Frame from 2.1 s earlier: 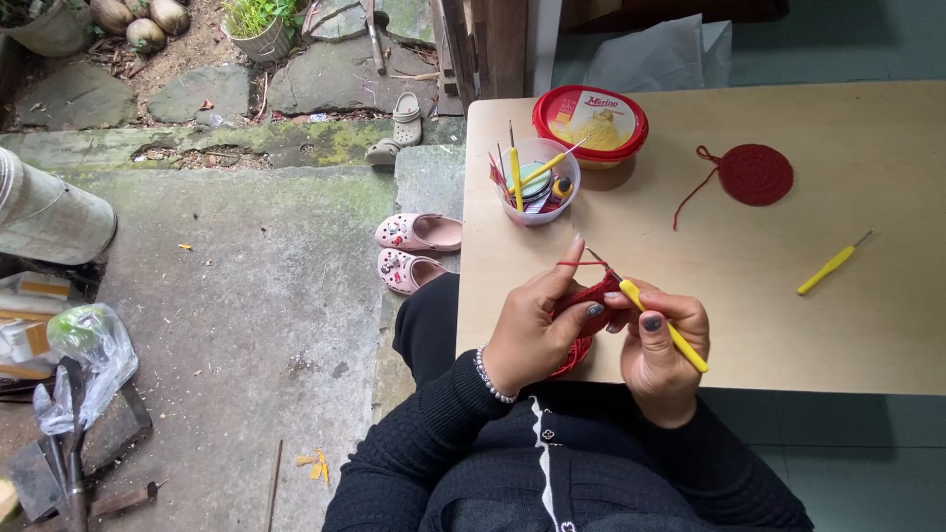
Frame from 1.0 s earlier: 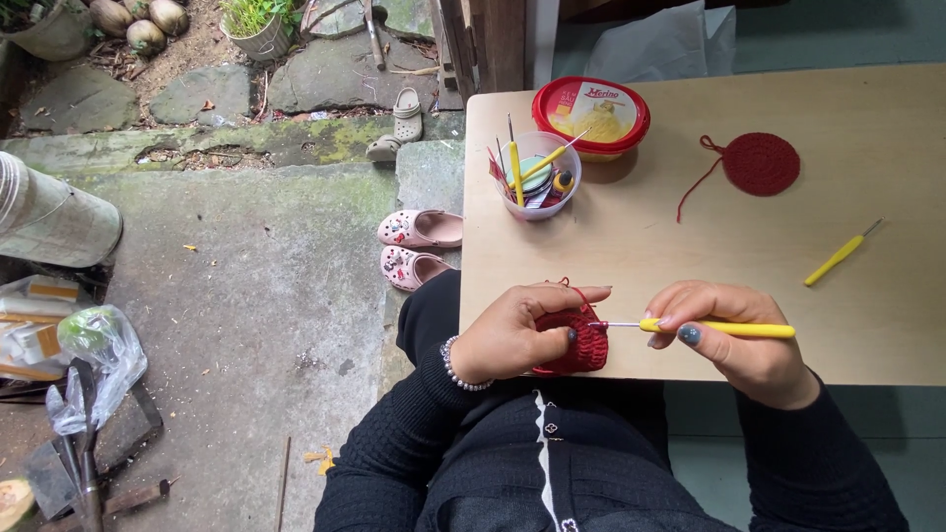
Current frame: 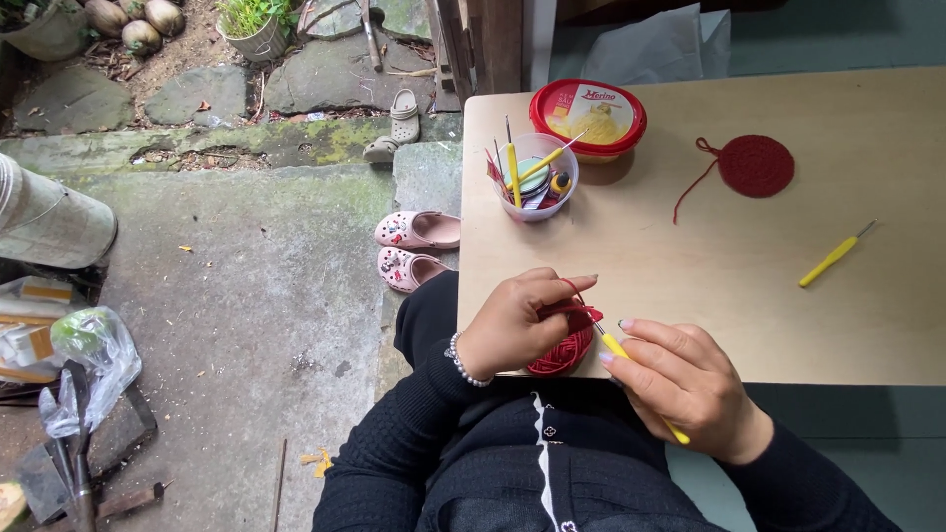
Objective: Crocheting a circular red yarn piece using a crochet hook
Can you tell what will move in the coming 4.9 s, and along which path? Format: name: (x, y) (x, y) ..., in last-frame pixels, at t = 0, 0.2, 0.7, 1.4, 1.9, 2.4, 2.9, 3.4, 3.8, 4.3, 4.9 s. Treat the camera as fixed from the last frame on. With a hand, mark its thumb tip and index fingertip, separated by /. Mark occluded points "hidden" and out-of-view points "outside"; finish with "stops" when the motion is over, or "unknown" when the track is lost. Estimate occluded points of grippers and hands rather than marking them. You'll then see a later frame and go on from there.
yellow-handled crochet hook: (631, 366) (657, 382) (646, 317) (646, 312) (629, 315) (677, 337) (684, 335) (645, 307) (649, 310) (636, 321) (699, 347)
unfinished red crochet circle: (573, 316) (575, 314) (581, 325) (578, 317) (573, 300) (572, 338) (568, 333) (579, 329) (578, 322) (571, 307) (566, 344)
left hand: (562, 315)/(595, 280) (560, 302)/(591, 270) (584, 310)/(595, 272) (580, 304)/(579, 253) (576, 287)/(562, 243) (583, 336)/(595, 308) (576, 340)/(591, 330) (597, 314)/(598, 277) (597, 308)/(589, 244) (590, 302)/(574, 243) (575, 350)/(607, 303)
right hand: (626, 374)/(611, 364) (645, 390)/(629, 377) (660, 310)/(641, 305) (653, 302)/(628, 293) (633, 309)/(614, 291) (659, 346)/(639, 330) (681, 347)/(651, 340) (652, 300)/(627, 291) (659, 303)/(633, 295) (638, 326)/(620, 310) (695, 359)/(662, 352)

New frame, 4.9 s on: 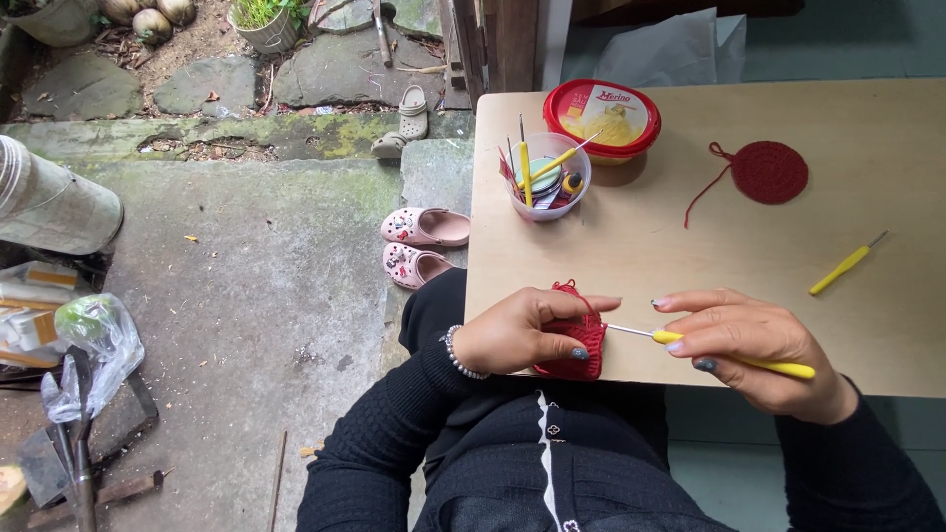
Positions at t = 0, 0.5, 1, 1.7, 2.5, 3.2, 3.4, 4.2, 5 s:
yellow-handled crochet hook: (709, 349) (698, 368) (696, 353) (648, 317) (657, 323) (678, 324) (689, 332) (631, 372) (663, 316)
unfinished red crochet circle: (575, 343) (563, 360) (578, 358) (579, 332) (589, 326) (579, 350) (580, 348) (573, 343) (589, 332)
left hand: (583, 349)/(616, 303) (575, 379)/(623, 345) (593, 364)/(606, 354) (603, 329)/(606, 256) (599, 331)/(597, 251) (599, 349)/(615, 300) (596, 352)/(616, 306) (588, 336)/(612, 290) (586, 318)/(599, 286)
right hand: (706, 361)/(672, 353) (687, 378)/(658, 375) (700, 364)/(673, 365) (662, 311)/(638, 305) (669, 318)/(644, 308) (687, 318)/(661, 322) (689, 330)/(662, 336) (615, 375)/(605, 357) (670, 309)/(649, 308)

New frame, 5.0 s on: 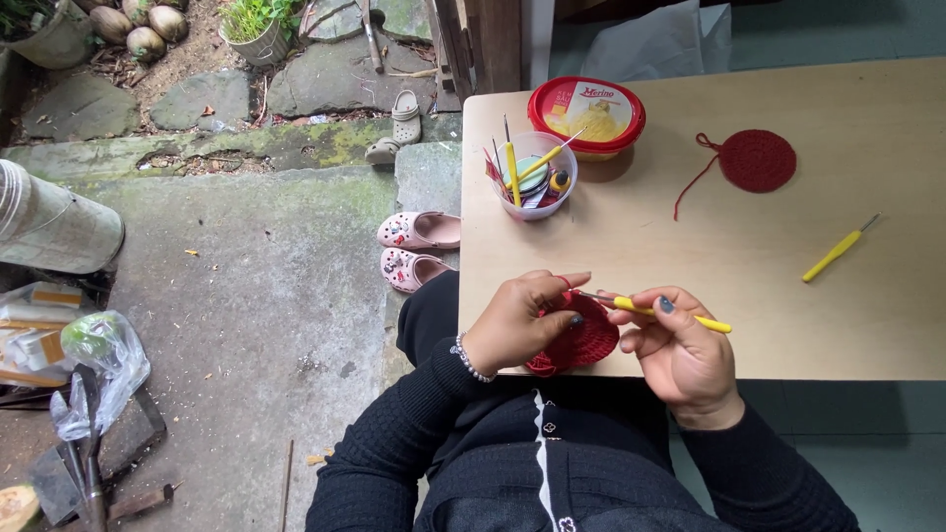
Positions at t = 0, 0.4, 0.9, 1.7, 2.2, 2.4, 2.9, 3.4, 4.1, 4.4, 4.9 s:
yellow-handled crochet hook: (652, 310) (637, 312) (633, 311) (631, 321) (686, 352) (698, 358) (636, 309) (634, 297) (643, 314) (676, 336) (673, 358)
unfinished red crochet circle: (579, 330) (575, 333) (564, 334) (574, 304) (574, 350) (570, 344) (571, 326) (572, 305) (564, 325) (561, 331) (571, 341)
left hand: (576, 316)/(587, 283) (581, 326)/(586, 252) (581, 319)/(580, 250) (579, 298)/(557, 245) (586, 339)/(585, 328) (583, 343)/(585, 337) (583, 311)/(575, 237) (574, 293)/(565, 222) (581, 305)/(570, 234) (571, 325)/(571, 317) (576, 342)/(590, 329)
right hand: (659, 304)/(638, 303) (644, 304)/(620, 303) (647, 303)/(622, 300) (638, 316)/(626, 309) (681, 366)/(656, 358) (696, 375)/(667, 370) (644, 306)/(622, 302) (644, 291)/(623, 288) (656, 318)/(636, 310) (677, 352)/(648, 340) (668, 371)/(643, 359)

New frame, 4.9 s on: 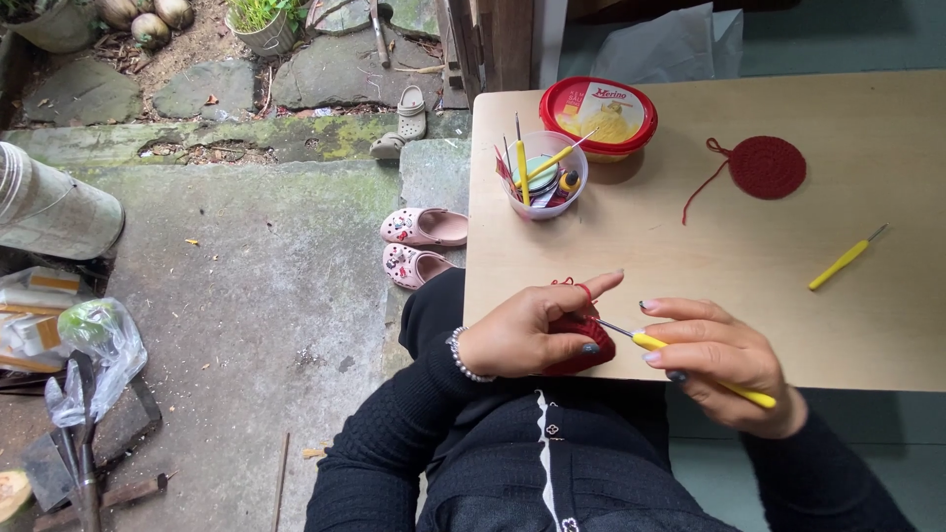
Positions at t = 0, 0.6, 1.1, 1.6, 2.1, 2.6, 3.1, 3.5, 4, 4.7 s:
yellow-handled crochet hook: (683, 361) (672, 333) (664, 330) (662, 327) (673, 350) (678, 378) (661, 323) (648, 302) (654, 305) (656, 297)
unfinished red crochet circle: (579, 341) (593, 329) (595, 332) (582, 344) (572, 355) (560, 349) (580, 342) (576, 325) (578, 325) (578, 309)
left hand: (585, 342)/(599, 330) (599, 314)/(580, 236) (605, 316)/(581, 237) (602, 333)/(596, 250) (588, 343)/(599, 257) (562, 355)/(605, 278) (590, 329)/(604, 269) (591, 322)/(591, 254) (592, 314)/(586, 238) (590, 309)/(576, 234)
right hand: (678, 374)/(653, 361) (682, 334)/(660, 323) (677, 322)/(648, 314) (665, 336)/(642, 328) (662, 359)/(641, 353) (668, 389)/(648, 383) (675, 324)/(648, 326) (662, 298)/(639, 291) (669, 303)/(645, 296) (666, 298)/(645, 287)

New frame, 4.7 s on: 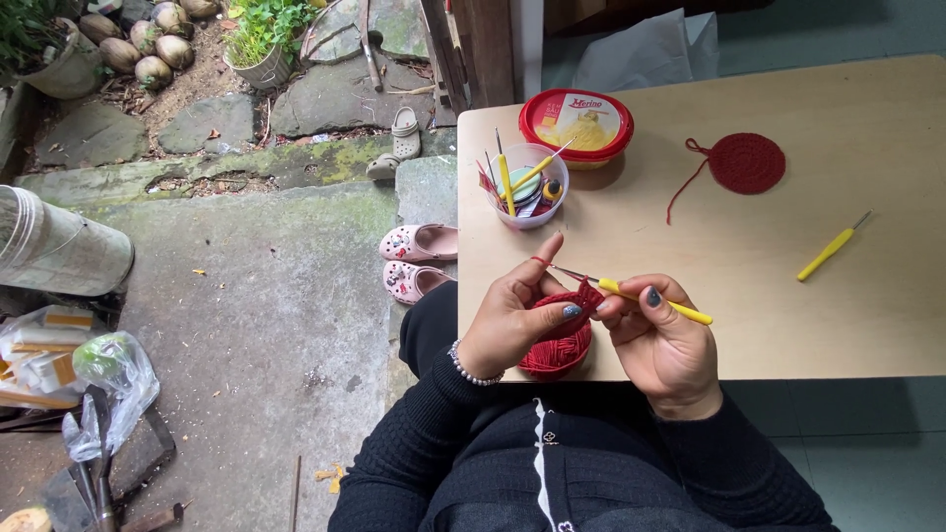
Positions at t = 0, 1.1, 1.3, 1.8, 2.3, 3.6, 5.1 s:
yellow-handled crochet hook: (640, 296) (672, 312) (676, 314) (603, 344) (614, 363) (624, 299) (622, 299)
unfinished red crochet circle: (565, 312) (565, 334) (564, 334) (570, 322) (551, 301) (556, 297) (560, 301)
left hand: (575, 311)/(557, 238) (576, 327)/(583, 263) (574, 325)/(578, 319) (581, 314)/(563, 318) (560, 299)/(567, 252) (566, 293)/(554, 235) (570, 302)/(552, 237)
right hand: (650, 296)/(628, 286) (685, 313)/(659, 323) (683, 320)/(652, 323) (592, 344)/(587, 318) (606, 361)/(588, 352) (634, 293)/(609, 281) (640, 293)/(612, 285)

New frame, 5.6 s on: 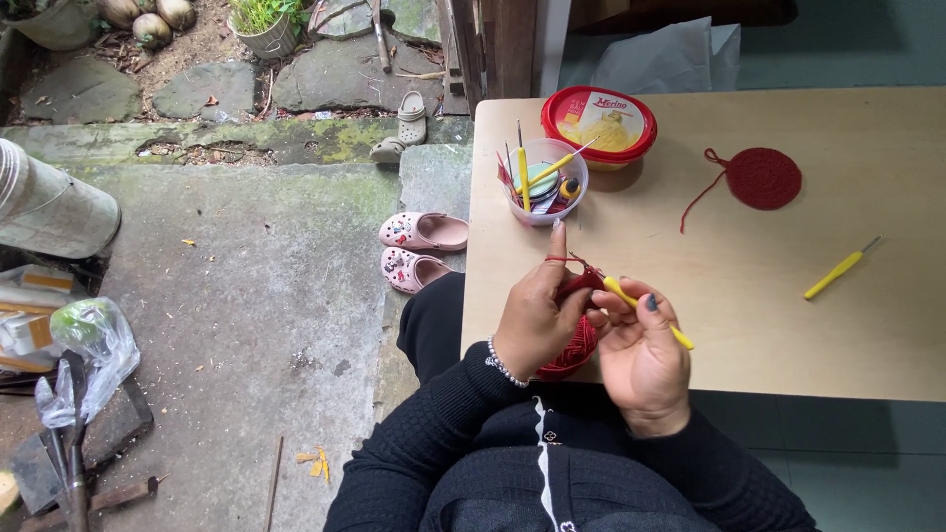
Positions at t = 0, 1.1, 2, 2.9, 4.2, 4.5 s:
yellow-handled crochet hook: (637, 306) (686, 340) (651, 314) (669, 310) (656, 296) (657, 296)
unfinished red crochet circle: (579, 291) (563, 318) (567, 327) (582, 332) (587, 324) (588, 324)
left hand: (581, 293)/(561, 224) (574, 320)/(600, 274) (583, 316)/(582, 241) (587, 321)/(592, 251) (586, 303)/(573, 242) (586, 303)/(571, 240)
right hand: (645, 299)/(625, 283) (686, 359)/(652, 344) (669, 310)/(637, 301) (692, 312)/(657, 308) (666, 300)/(637, 290) (669, 301)/(639, 290)

